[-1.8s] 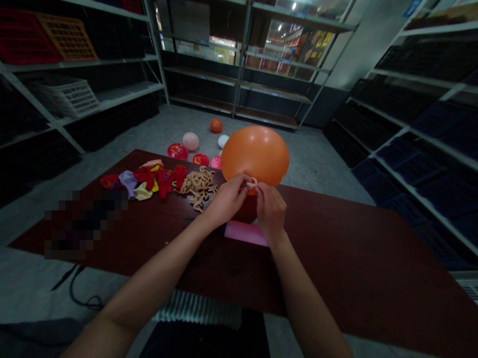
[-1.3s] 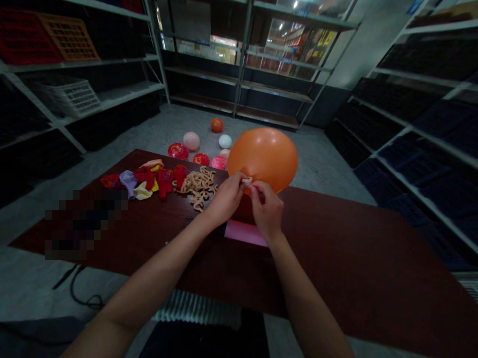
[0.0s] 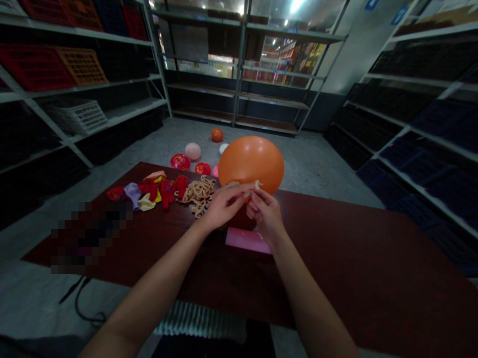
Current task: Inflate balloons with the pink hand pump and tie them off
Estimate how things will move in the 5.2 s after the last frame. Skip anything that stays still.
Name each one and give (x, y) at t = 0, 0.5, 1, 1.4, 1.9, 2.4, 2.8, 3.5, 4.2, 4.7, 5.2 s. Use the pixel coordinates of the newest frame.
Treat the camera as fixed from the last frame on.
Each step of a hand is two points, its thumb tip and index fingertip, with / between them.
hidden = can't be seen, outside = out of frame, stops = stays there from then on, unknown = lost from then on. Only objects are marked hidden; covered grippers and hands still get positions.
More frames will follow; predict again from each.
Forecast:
orange balloon: (252, 164) (256, 168) hidden (289, 175) (273, 166) (277, 167) (270, 166) (222, 68) (96, 186) stops
pink hand pump: (244, 239) (244, 239) (244, 239) (244, 239) (244, 239) (244, 239) (244, 239) (244, 239) (231, 235) (239, 232) (247, 230)
red printed balloon: (181, 185) (181, 185) (181, 185) (181, 185) (181, 185) (181, 185) (181, 185) (181, 185) (181, 185) (169, 188) (184, 188)
beige elastic tie: (255, 186) (250, 189) (241, 184) (240, 186) (241, 188) (226, 187) (224, 187) (197, 123) hidden hidden hidden
left hand: (247, 194)/(256, 191) (247, 193)/(251, 192) (239, 180)/(233, 185) (238, 180)/(233, 184) (240, 184)/(245, 186) (221, 170)/(224, 184) (216, 168)/(217, 179) (228, 165)/(226, 158) (172, 189)/(172, 183) (174, 190)/(171, 182) (180, 180)/(181, 178)
right hand: (250, 194)/(249, 193) (251, 195)/(249, 190) (244, 196)/(241, 192) (245, 197)/(241, 195) (244, 197)/(239, 195) (236, 203)/(229, 203) (235, 203)/(228, 205) (237, 206)/(232, 202) (226, 246)/(225, 230) unknown

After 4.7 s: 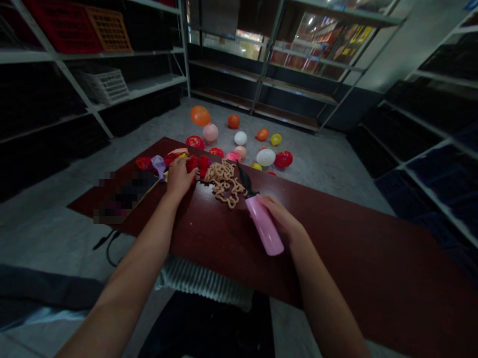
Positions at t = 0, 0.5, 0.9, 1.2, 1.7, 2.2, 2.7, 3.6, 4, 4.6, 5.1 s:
pink hand pump: (258, 215) (267, 214) (271, 215) (269, 219) (285, 217) (289, 222) (276, 225) stops
red printed balloon: (193, 164) (210, 166) (254, 177) (251, 181) (263, 192) (263, 194) (251, 183) (231, 161) (236, 163) (239, 166) (240, 168)
left hand: (195, 168)/(193, 160) (204, 158)/(205, 157) (251, 177)/(244, 174) (251, 179)/(242, 177) (255, 177)/(257, 197) (255, 182)/(257, 228) (248, 173)/(248, 176) (235, 165)/(232, 163) (243, 169)/(239, 167) (245, 170)/(242, 168) (246, 171)/(244, 170)

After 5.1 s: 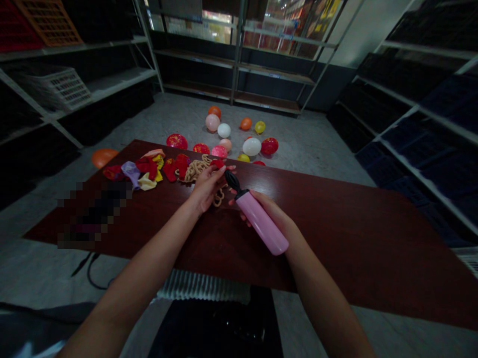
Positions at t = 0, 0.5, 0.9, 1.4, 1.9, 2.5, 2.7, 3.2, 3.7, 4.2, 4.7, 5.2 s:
pink hand pump: (260, 221) (258, 221) (243, 211) (231, 203) (234, 196) (244, 192) (247, 190) (244, 189) (244, 185) (228, 195) (220, 194) (234, 193)
red printed balloon: (218, 164) (219, 164) (204, 161) (179, 163) (150, 161) (134, 160) (126, 161) (127, 165) (140, 169) (162, 161) (154, 162) (122, 169)
left hand: (227, 166)/(225, 165) (225, 164)/(235, 169) (211, 155)/(217, 165) (186, 150)/(198, 169) (175, 146)/(178, 170) (162, 145)/(167, 168) (157, 151)/(162, 167) (157, 156)/(161, 170) (170, 158)/(173, 173) (190, 158)/(194, 176) (171, 152)/(186, 172) (140, 153)/(155, 171)
right hand: (247, 189)/(234, 194) (246, 189)/(232, 197) (239, 201)/(229, 195) (232, 213)/(227, 193) (239, 212)/(234, 189) (252, 205)/(248, 187) (256, 204)/(253, 185) (253, 200)/(250, 182) (256, 194)/(252, 178) (233, 208)/(234, 189) (228, 207)/(226, 186) (241, 205)/(237, 184)

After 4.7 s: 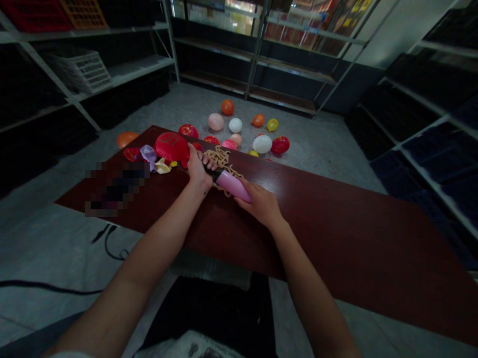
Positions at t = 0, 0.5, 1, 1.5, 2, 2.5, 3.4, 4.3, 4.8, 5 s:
pink hand pump: (231, 184) (244, 185) (245, 188) (247, 191) (242, 191) (231, 183) (235, 188) (244, 186) (238, 188) (235, 184)
red printed balloon: (172, 147) (142, 150) (147, 141) (158, 142) (187, 142) (166, 145) (183, 140) (156, 137) (183, 140) (179, 142)
left hand: (188, 139)/(200, 159) (159, 137)/(172, 155) (163, 137)/(178, 145) (163, 139)/(179, 150) (201, 139)/(210, 158) (185, 142)/(193, 152) (199, 142)/(203, 162) (171, 136)/(180, 155) (198, 144)/(204, 163) (196, 145)/(201, 162)
right hand: (237, 198)/(237, 178) (250, 197)/(247, 177) (251, 199)/(248, 183) (252, 201)/(247, 186) (243, 196)/(240, 187) (240, 200)/(236, 176) (242, 203)/(242, 182) (253, 199)/(255, 174) (245, 201)/(244, 181) (243, 198)/(243, 179)

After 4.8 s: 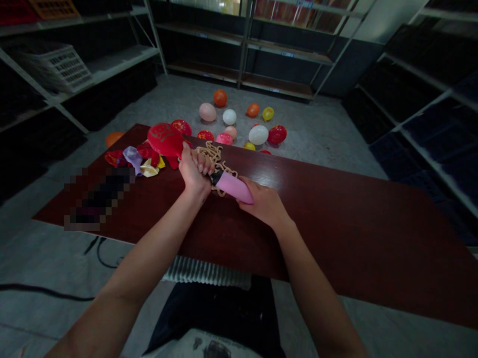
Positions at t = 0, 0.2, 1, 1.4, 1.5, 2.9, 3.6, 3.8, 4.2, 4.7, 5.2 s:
pink hand pump: (232, 186) (229, 182) (251, 184) (236, 185) (236, 183) (235, 185) (246, 180) (253, 181) (244, 186) (234, 180) (253, 180)
red printed balloon: (165, 139) (162, 141) (127, 130) (165, 136) (168, 137) (166, 137) (133, 142) (111, 131) (139, 126) (156, 141) (117, 140)
left hand: (184, 142)/(192, 163) (182, 143)/(189, 161) (152, 128)/(167, 155) (185, 133)/(195, 161) (189, 135)/(198, 161) (190, 137)/(198, 163) (164, 142)/(165, 157) (152, 133)/(158, 155) (173, 132)/(181, 157) (186, 144)/(190, 162) (156, 136)/(161, 155)
right hand: (241, 200)/(238, 178) (239, 197)/(237, 176) (262, 194)/(264, 183) (245, 199)/(249, 186) (244, 197)/(247, 184) (244, 196)/(248, 184) (261, 187)/(260, 174) (261, 190)/(262, 177) (249, 200)/(253, 187) (244, 188)/(247, 177) (263, 188)/(265, 175)

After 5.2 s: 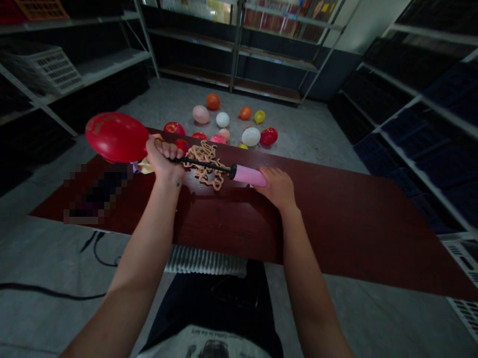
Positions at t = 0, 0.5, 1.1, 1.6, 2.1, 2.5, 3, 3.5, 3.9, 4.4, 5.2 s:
pink hand pump: (246, 175) (241, 181) (231, 177) (251, 177) (245, 179) (235, 174) (244, 174) (243, 178) (237, 178) (236, 175) (244, 180)
red printed balloon: (117, 137) (140, 129) (157, 142) (109, 135) (141, 131) (158, 136) (114, 142) (120, 132) (159, 141) (133, 147) (124, 129)
left hand: (154, 134)/(160, 152) (171, 132)/(178, 155) (186, 141)/(192, 158) (152, 130)/(164, 149) (172, 131)/(184, 154) (190, 136)/(199, 156) (154, 134)/(161, 150) (162, 129)/(170, 153) (194, 138)/(201, 160) (167, 134)/(177, 155) (164, 126)/(176, 153)
right hand: (256, 183)/(257, 171) (247, 194)/(250, 181) (238, 186)/(244, 175) (255, 189)/(258, 174) (247, 192)/(251, 180) (240, 185)/(246, 174) (253, 182)/(257, 171) (248, 189)/(255, 181) (241, 189)/(249, 181) (245, 182)/(250, 173) (248, 191)/(254, 180)

